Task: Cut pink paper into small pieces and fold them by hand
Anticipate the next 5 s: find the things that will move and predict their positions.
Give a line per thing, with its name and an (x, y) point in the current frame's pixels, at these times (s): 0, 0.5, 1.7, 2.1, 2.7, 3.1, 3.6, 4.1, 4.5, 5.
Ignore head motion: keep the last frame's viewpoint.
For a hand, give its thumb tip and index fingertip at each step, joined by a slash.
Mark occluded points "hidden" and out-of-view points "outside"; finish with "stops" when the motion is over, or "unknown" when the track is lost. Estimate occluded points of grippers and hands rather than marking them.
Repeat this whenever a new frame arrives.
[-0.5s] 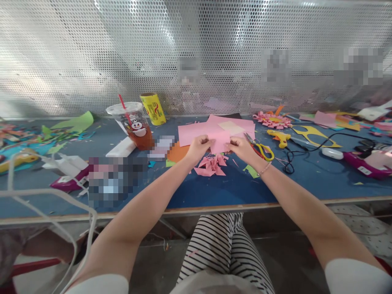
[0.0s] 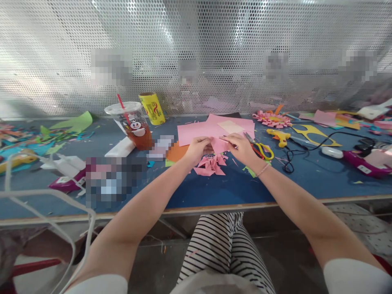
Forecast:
small pink paper square: (219, 145) (216, 145) (218, 144) (223, 139) (225, 138) (225, 138) (225, 137) (224, 138) (228, 145) (230, 147)
left hand: (214, 139)/(213, 143) (214, 136)/(211, 143) (219, 142)/(217, 141) (219, 146)/(219, 143) (221, 147)/(220, 144) (221, 148)/(219, 144) (222, 150)/(220, 144) (221, 148)/(219, 144) (223, 154)/(223, 151) (225, 156)/(223, 153)
right hand: (229, 144)/(219, 139) (226, 148)/(215, 139) (222, 148)/(220, 140) (224, 144)/(225, 137) (225, 143)/(224, 136) (223, 144)/(224, 136) (223, 145)/(224, 136) (222, 145)/(223, 138) (225, 142)/(226, 143) (227, 139)/(227, 142)

